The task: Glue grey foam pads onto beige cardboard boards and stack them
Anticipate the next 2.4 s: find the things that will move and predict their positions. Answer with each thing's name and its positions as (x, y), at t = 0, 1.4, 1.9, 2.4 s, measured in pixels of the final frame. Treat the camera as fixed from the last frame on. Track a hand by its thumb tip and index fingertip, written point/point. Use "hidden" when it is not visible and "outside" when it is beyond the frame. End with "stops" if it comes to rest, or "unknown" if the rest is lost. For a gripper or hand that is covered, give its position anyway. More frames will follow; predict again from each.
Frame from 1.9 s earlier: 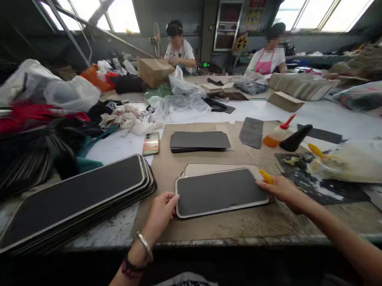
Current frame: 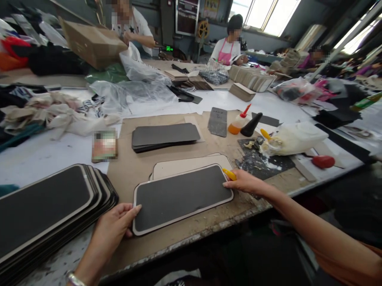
beige board with grey foam pad: (184, 198) (187, 193) (168, 193) outside
yellow-handled glue brush: (231, 176) (238, 173) (196, 171) (121, 166)
right hand: (224, 185)/(230, 183) (233, 184)/(229, 179) unknown

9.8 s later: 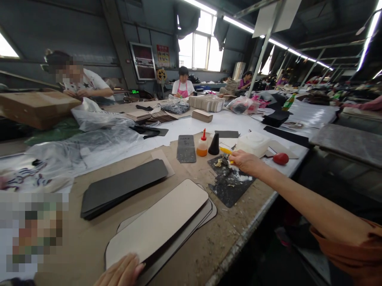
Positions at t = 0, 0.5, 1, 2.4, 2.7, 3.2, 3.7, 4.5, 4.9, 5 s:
yellow-handled glue brush: (233, 155) (248, 153) (264, 171) (187, 234) outside (225, 237) (211, 239) outside outside outside
beige cardboard board: hidden hidden (168, 249) (150, 261) (154, 259) (154, 265) (155, 265) (160, 259) (158, 257) (156, 257)
right hand: (231, 163)/(231, 165) (245, 154)/(244, 154) (271, 164)/(278, 173) (183, 235)/(184, 231) outside (224, 237)/(225, 231) (206, 249)/(205, 239) outside outside outside

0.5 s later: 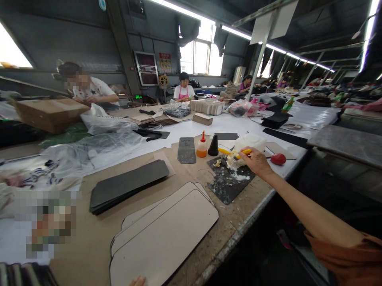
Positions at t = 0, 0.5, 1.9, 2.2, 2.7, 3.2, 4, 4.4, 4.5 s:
yellow-handled glue brush: (244, 153) (258, 170) (185, 223) outside (219, 226) (206, 228) outside outside (141, 265)
beige cardboard board: hidden (168, 240) (151, 249) (155, 247) (155, 252) (157, 252) (161, 247) (159, 246) (157, 246)
right hand: (241, 154)/(240, 154) (264, 163)/(271, 171) (181, 224)/(183, 222) outside (217, 226)/(220, 222) (202, 236)/(202, 229) outside (130, 285)/outside (138, 265)/(135, 266)

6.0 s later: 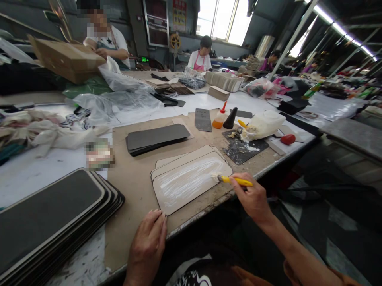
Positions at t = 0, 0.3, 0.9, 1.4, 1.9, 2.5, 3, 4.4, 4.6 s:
yellow-handled glue brush: (233, 180) (247, 166) (205, 166) (184, 217) (239, 176) (232, 154) (237, 158) (193, 129) (191, 128)
left hand: (163, 225)/(167, 216) (163, 225)/(166, 216) (160, 224)/(166, 215) (162, 224)/(166, 215) (161, 226)/(166, 216) (161, 225)/(167, 217) (159, 225)/(166, 214) (148, 154)/(143, 150) (150, 154)/(147, 151)
right hand: (233, 180)/(231, 180) (248, 164)/(246, 165) (204, 171)/(200, 169) (186, 225)/(178, 226) (240, 178)/(237, 176) (232, 156)/(230, 155) (235, 159)/(234, 157) (189, 131)/(193, 137) (186, 131)/(191, 135)

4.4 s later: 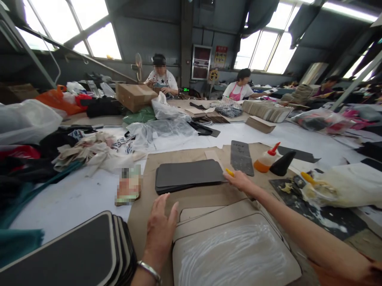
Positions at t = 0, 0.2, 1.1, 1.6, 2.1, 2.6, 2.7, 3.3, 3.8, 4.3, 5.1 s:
yellow-handled glue brush: (231, 172) (228, 170) (352, 219) hidden hidden outside outside (289, 249) (286, 246) (288, 247) (284, 246)
grey foam pad: (190, 173) (189, 173) (213, 188) hidden (273, 278) outside outside (233, 269) (230, 270) (236, 267) (230, 268)
left hand: (175, 204)/(170, 195) (177, 203)/(174, 196) (151, 221)/(155, 214) (163, 237)/(169, 229) (167, 273)/(167, 249) outside outside outside outside outside outside
right hand: (225, 174)/(230, 183) (222, 173)/(227, 181) (306, 207)/(295, 208) unknown

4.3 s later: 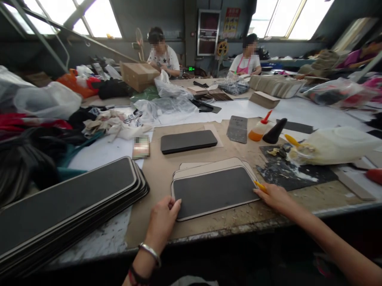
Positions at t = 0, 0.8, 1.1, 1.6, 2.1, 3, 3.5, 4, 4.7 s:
yellow-handled glue brush: (262, 188) (258, 187) (261, 185) (263, 183) (256, 179) (259, 181) (261, 203) (253, 211) (263, 198)
beige cardboard board: (216, 191) (216, 191) (218, 196) (217, 191) (212, 187) (210, 181) (205, 205) (202, 204) (205, 207)
grey foam pad: (216, 191) (212, 194) (211, 195) (211, 191) (208, 189) (212, 184) (203, 210) (199, 209) (203, 209)
left hand: (179, 200)/(175, 210) (179, 202)/(173, 201) (180, 199)/(170, 200) (180, 195)/(175, 197) (179, 192)/(174, 195) (178, 185)/(172, 191) (168, 211)/(162, 219) stops
right hand: (255, 190)/(258, 194) (254, 189)/(258, 192) (255, 189)/(259, 189) (252, 187)/(259, 193) (248, 184)/(254, 188) (248, 182)/(255, 189) (254, 203)/(256, 208) (238, 206)/(228, 199) (248, 201)/(258, 207)

